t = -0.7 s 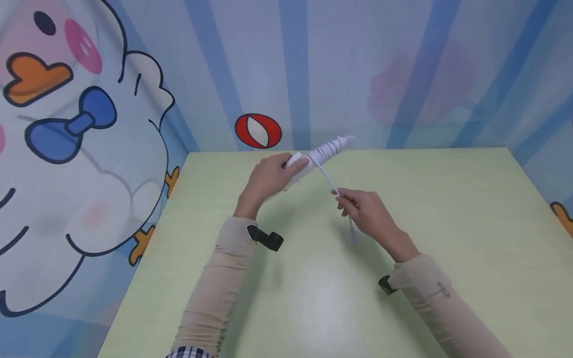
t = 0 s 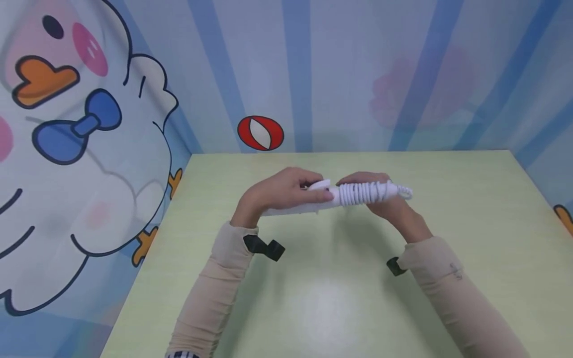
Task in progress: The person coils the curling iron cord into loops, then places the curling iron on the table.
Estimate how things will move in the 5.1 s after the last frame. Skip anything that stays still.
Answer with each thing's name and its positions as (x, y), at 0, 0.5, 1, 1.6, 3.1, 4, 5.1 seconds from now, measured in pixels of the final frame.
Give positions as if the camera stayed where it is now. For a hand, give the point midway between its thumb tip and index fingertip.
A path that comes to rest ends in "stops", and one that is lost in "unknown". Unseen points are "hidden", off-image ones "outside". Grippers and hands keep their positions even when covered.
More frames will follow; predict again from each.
white curling iron with cord: (333, 196) (326, 217) (320, 203) (315, 188) (328, 234) stops
left hand: (323, 197) (322, 218) (318, 205) (312, 188) (322, 233) (325, 237) (328, 233)
right hand: (340, 187) (341, 182) (339, 191) (331, 199) (335, 220) stops

